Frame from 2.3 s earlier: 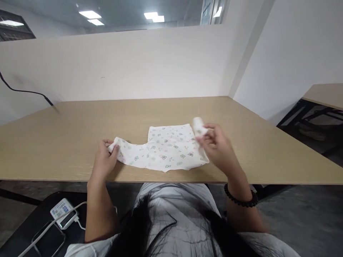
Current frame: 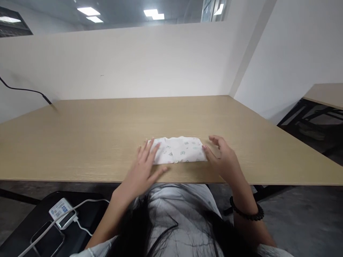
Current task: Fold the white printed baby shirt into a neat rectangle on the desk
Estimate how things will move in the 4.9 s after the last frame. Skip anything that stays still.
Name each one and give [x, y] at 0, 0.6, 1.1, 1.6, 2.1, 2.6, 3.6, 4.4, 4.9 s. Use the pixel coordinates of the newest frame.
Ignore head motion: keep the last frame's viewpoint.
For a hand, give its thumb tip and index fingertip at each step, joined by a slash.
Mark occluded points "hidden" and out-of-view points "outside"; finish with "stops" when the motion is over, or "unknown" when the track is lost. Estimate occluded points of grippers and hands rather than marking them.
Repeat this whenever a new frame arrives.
white printed baby shirt: [176, 150] [174, 151] [173, 151] [172, 151] [172, 153] [172, 151] [172, 156] [177, 223] [176, 226]
left hand: [165, 168]/[161, 144] [152, 153]/[149, 144] [148, 154]/[154, 152] [145, 153]/[149, 150] [144, 151]/[148, 150] [177, 175]/[173, 150] [146, 184]/[150, 166] [153, 216]/[163, 229] [172, 217]/[177, 218]
right hand: [205, 148]/[208, 139] [196, 152]/[193, 146] [198, 152]/[192, 142] [197, 151]/[198, 143] [198, 151]/[197, 149] [184, 154]/[185, 141] [194, 189]/[193, 155] [221, 227]/[202, 217] [180, 217]/[177, 217]

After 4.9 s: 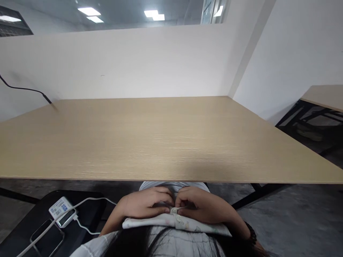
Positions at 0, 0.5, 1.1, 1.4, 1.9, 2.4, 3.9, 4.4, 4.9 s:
white printed baby shirt: [176, 221] [171, 213] [171, 192] [162, 199] [169, 201] [166, 203] [188, 202] [178, 178] [187, 169]
left hand: [172, 212]/[176, 213] [172, 188]/[165, 201] unknown
right hand: [179, 212]/[177, 213] [187, 219]/[184, 221] [216, 169]/[215, 173] [179, 196]/[179, 188] [183, 188]/[178, 185] [180, 205]/[176, 207] [213, 192]/[210, 177] [220, 153]/[223, 156] [252, 142]/[263, 143]

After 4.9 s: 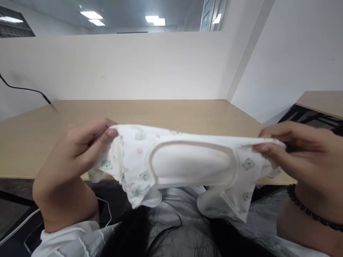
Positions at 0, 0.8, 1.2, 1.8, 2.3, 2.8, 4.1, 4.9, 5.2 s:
white printed baby shirt: [185, 168] [171, 148] stops
left hand: [118, 130]/[114, 141] [130, 135]/[122, 135] [161, 137]/[153, 138] [170, 133]/[166, 134] [170, 134]/[167, 136] [170, 134]/[168, 138] [169, 144]/[169, 144] stops
right hand: [247, 142]/[257, 143] [206, 132]/[208, 130] [182, 147]/[187, 143] [171, 133]/[171, 133] [171, 134]/[170, 135] [169, 137]/[170, 136] [174, 142]/[173, 142] [171, 145]/[172, 144] [171, 144]/[172, 145]

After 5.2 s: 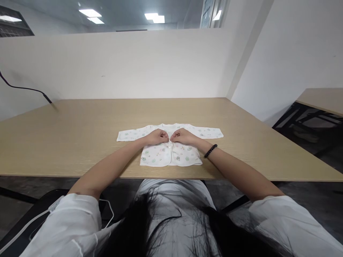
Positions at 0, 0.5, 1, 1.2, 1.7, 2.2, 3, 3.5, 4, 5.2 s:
white printed baby shirt: [171, 146] [171, 146] [172, 146] [172, 146] [172, 146] [172, 146] [171, 144] [173, 100] [175, 147] [177, 146]
left hand: [169, 141]/[168, 143] [168, 143]/[166, 143] [171, 151]/[169, 150] [171, 151]/[169, 150] [171, 152]/[169, 151] [171, 149]/[166, 150] [136, 136]/[132, 134] [116, 104]/[113, 104] [118, 149]/[110, 152] [167, 167]/[167, 141]
right hand: [171, 142]/[172, 142] [169, 143]/[174, 141] [174, 149]/[177, 149] [176, 148]/[177, 149] [176, 151]/[175, 151] [174, 151]/[177, 150] unknown

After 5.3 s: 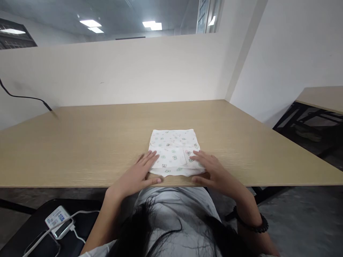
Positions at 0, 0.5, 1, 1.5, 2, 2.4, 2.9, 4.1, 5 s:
white printed baby shirt: [175, 152] [174, 169] [173, 154] [171, 154] [169, 151] [169, 153] [170, 155] [175, 235] [173, 226]
left hand: [161, 180]/[162, 156] [139, 184]/[153, 174] [141, 155]/[140, 147] [149, 155]/[144, 149] [142, 153]/[145, 150] [177, 176]/[171, 152] [161, 186]/[155, 159] [171, 223]/[177, 225] [171, 208]/[174, 211]
right hand: [193, 179]/[189, 159] [207, 189]/[194, 168] [201, 147]/[201, 142] [195, 152]/[195, 144] [195, 155]/[191, 148] [179, 163]/[180, 147] [192, 171]/[191, 153] [179, 228]/[174, 227] [179, 206]/[178, 209]

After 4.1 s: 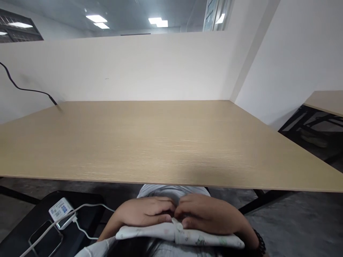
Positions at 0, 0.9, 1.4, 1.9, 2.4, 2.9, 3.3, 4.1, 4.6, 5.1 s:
white printed baby shirt: [177, 233] [175, 224] [173, 206] [168, 198] [170, 205] [166, 211] [183, 212] [183, 211] [186, 165] [175, 157]
left hand: [173, 221]/[179, 223] [174, 206]/[176, 209] [159, 173]/[155, 184] [142, 163]/[142, 168] [169, 194]/[172, 192] [168, 198]/[163, 206] outside/[179, 252] [158, 215]/[162, 214] [144, 137]/[136, 138] [141, 141]/[134, 140]
right hand: [181, 226]/[176, 225] [181, 205]/[181, 208] [227, 204]/[225, 207] [186, 212]/[181, 189] [178, 184]/[176, 185] [179, 220]/[175, 223] [219, 203]/[208, 196] [199, 194]/[194, 187] [221, 143]/[228, 137] [207, 140]/[213, 136]

